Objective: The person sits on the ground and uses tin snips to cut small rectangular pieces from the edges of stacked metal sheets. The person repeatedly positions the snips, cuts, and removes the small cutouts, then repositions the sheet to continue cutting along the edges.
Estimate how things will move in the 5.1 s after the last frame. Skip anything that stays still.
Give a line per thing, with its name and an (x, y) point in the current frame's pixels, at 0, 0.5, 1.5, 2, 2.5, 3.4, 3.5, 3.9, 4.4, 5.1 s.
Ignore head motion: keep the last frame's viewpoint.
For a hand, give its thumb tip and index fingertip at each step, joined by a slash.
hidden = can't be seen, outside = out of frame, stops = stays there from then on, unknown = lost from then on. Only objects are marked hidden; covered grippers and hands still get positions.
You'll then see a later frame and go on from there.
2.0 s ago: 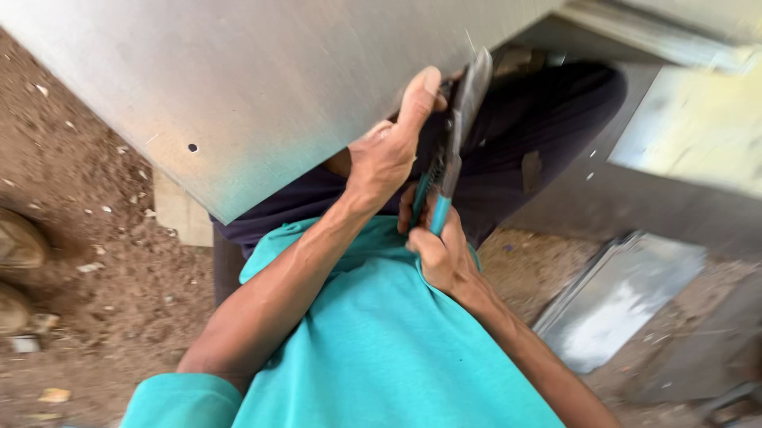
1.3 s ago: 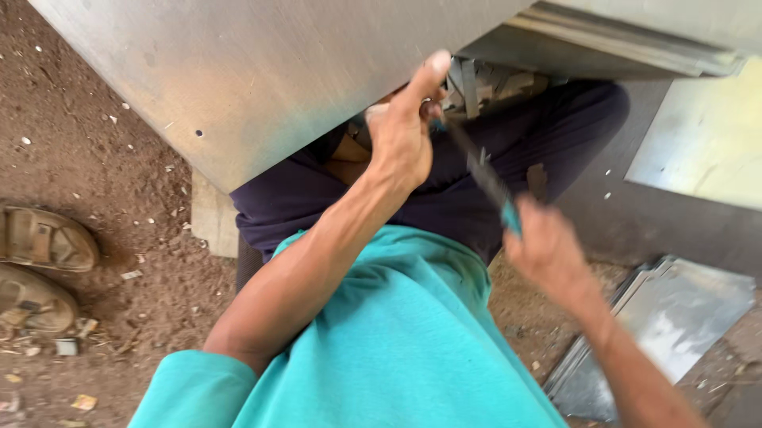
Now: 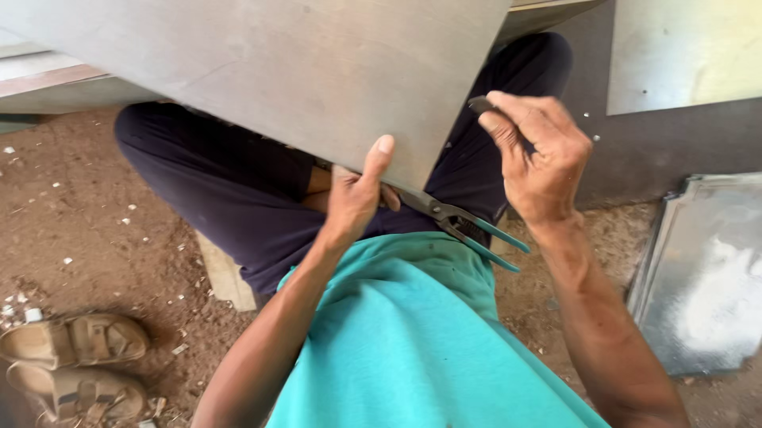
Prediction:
teal-handled tin snips: (452, 219) (452, 219) (456, 231) (458, 235) (544, 213) (501, 204) (487, 205) (356, 176) (354, 169) (325, 149)
large metal sheet: (310, 65) (314, 75) (358, 68) (342, 73) (412, 74) (432, 56) (346, 67) (260, 64) (251, 71) (268, 50)
small dark notched metal gauge: (481, 105) hidden hidden hidden hidden hidden hidden (484, 151) stops
left hand: (388, 140)/(399, 163) (390, 141)/(391, 166) (406, 157)/(409, 144) (426, 150)/(429, 151) (533, 129)/(541, 131) (373, 124)/(377, 113) (258, 116)/(273, 124) (260, 165)/(267, 157) (254, 163)/(262, 161) (280, 162)/(285, 169)
right hand: (498, 132)/(508, 117) (481, 125)/(466, 122) (468, 198)/(474, 171) (487, 277)/(490, 259) (523, 282)/(502, 247) (502, 261)/(488, 253) (494, 252)/(481, 244) (404, 233)/(385, 212) (402, 221)/(386, 211) (379, 195)/(376, 192)

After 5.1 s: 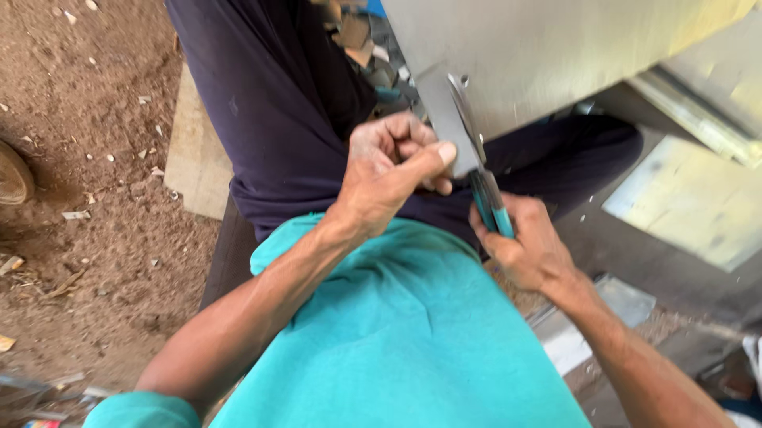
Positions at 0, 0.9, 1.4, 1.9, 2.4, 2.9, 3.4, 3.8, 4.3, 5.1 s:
teal-handled tin snips: (479, 166) (497, 197) (433, 134) (451, 126) (549, 249) (571, 254) (575, 251) (549, 250) (533, 222) (475, 160)
large metal sheet: (548, 50) (492, 32) (358, 46) (402, 43) (596, 108) (628, 135) (615, 123) (612, 115) (582, 67) (540, 50)
left hand: (443, 155)/(434, 161) (457, 111)/(437, 127) (300, 115)/(302, 65) (299, 73)/(310, 61) (564, 187)/(556, 185) (627, 215)/(618, 213) (612, 213)/(604, 211) (597, 208)/(589, 204) (544, 142)/(529, 120) (446, 100)/(427, 44)
right hand: (491, 239)/(483, 230) (504, 250)/(493, 241) (483, 206)/(454, 182) (499, 182)/(492, 181) (502, 303)/(488, 267) (515, 296)/(519, 253) (516, 282)/(509, 270) (500, 276)/(493, 270) (521, 273)/(510, 249) (483, 229)/(465, 208)

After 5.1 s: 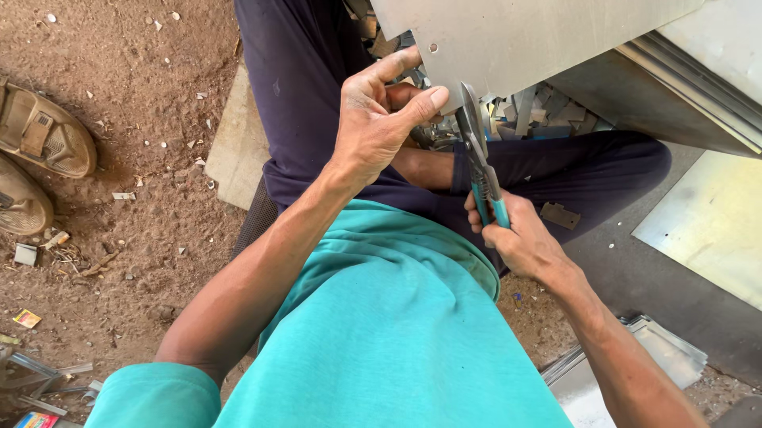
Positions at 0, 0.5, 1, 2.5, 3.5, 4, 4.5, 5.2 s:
teal-handled tin snips: (479, 160) (492, 197) hidden (523, 287) stops
large metal sheet: (518, 42) (498, 28) (706, 91) outside outside stops
large metal sheet: (712, 226) (712, 226) (712, 226) (712, 226) (741, 184) (747, 221) (717, 314) outside
left hand: (442, 97)/(427, 52) outside (630, 268)/(671, 251) outside/(456, 2) (528, 106)/(542, 97) (646, 230)/(597, 218) outside/(743, 205) outside
right hand: (490, 232)/(473, 213) (502, 259)/(497, 246) (511, 277)/(512, 239) outside (635, 205)/(625, 210) (682, 279)/(675, 275) unknown

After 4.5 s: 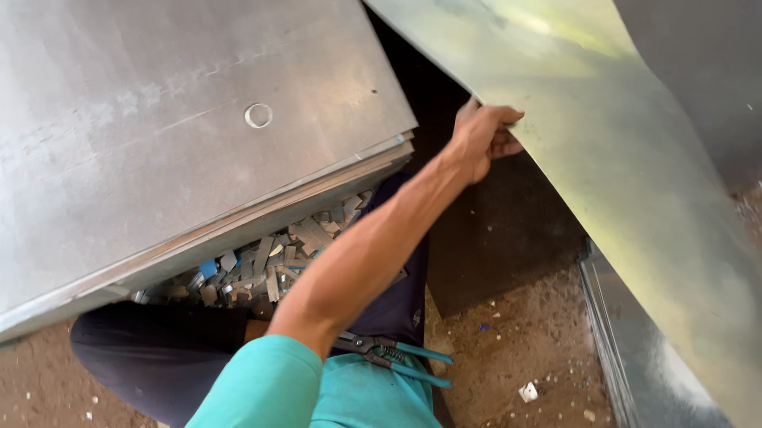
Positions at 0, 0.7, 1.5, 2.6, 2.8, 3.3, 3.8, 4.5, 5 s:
large metal sheet: (607, 155) (624, 91) (182, 173) (235, 196) stops
small dark notched metal gauge: (390, 260) (390, 260) (390, 260) (460, 190) (448, 183) (341, 217) (510, 165) (357, 222) hidden
left hand: (512, 100)/(502, 94) outside (125, 311)/(128, 325) (331, 205)/(379, 162) (336, 196)/(379, 160) (353, 189)/(380, 151) (341, 196)/(384, 155) (364, 193)/(394, 154) (394, 249)/(399, 222)

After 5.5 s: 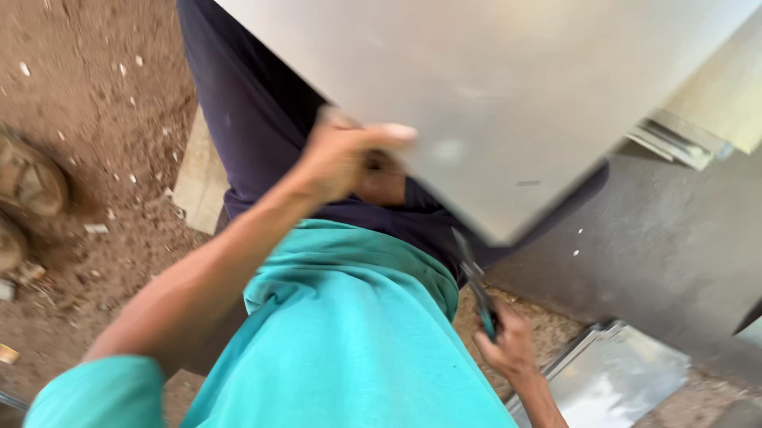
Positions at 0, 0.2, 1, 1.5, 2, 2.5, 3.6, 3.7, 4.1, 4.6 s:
teal-handled tin snips: (479, 289) (492, 255) (459, 185) (463, 234) (480, 218) (485, 203) (466, 225) (473, 218) (530, 238) (539, 243)
large metal sheet: (488, 83) (391, 56) (327, 52) (452, 46) (518, 72) (507, 58) outside outside outside outside
left hand: (414, 135)/(416, 132) (340, 140)/(349, 126) (364, 152)/(379, 125) (461, 144)/(460, 150) (498, 159)/(499, 161) (485, 160)/(478, 169) (573, 149)/(592, 135) (604, 130)/(619, 124) (464, 199)/(490, 170) (495, 90)/(488, 100)
right hand: (479, 322)/(481, 308) (498, 306)/(491, 292) (499, 252)/(492, 242) (424, 286)/(422, 248) (423, 270)/(425, 238) (428, 240)/(426, 230) (440, 256)/(439, 249) (441, 253)/(440, 246) (483, 254)/(482, 245) (483, 263)/(478, 253)

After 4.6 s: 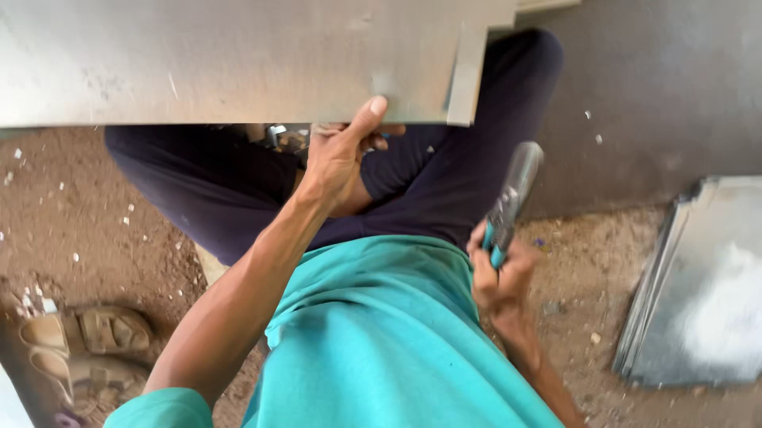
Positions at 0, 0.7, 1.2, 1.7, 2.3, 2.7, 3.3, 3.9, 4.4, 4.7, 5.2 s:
teal-handled tin snips: (510, 208) (469, 191) (490, 196) (501, 186) (477, 160) (482, 157) (426, 177) (402, 167) (417, 166) (465, 183) (463, 176)
large metal sheet: (256, 59) (219, 49) (219, 49) (273, 71) (328, 67) (326, 77) (184, 149) (153, 163) (222, 123) (236, 105) (305, 100)
narrow rectangular metal strip: (466, 77) (452, 100) (528, 131) (437, 170) stops
left hand: (374, 112)/(380, 118) (439, 70)/(469, 71) (474, 104)/(502, 80) (413, 126)/(421, 126) (479, 112)/(479, 111) (481, 105)/(482, 106) (317, 183)/(307, 155) (307, 181)/(302, 155) (319, 176)/(316, 155) (326, 140)/(340, 136) (442, 119)/(452, 116)
right hand: (477, 250)/(469, 242) (458, 252)/(449, 246) (466, 249)/(457, 239) (462, 246)/(452, 219) (437, 226)/(428, 199) (437, 222)/(427, 210) (466, 225)/(443, 205) (439, 199)/(440, 197) (472, 200)/(464, 193) (472, 243)/(453, 221) (446, 236)/(441, 227)

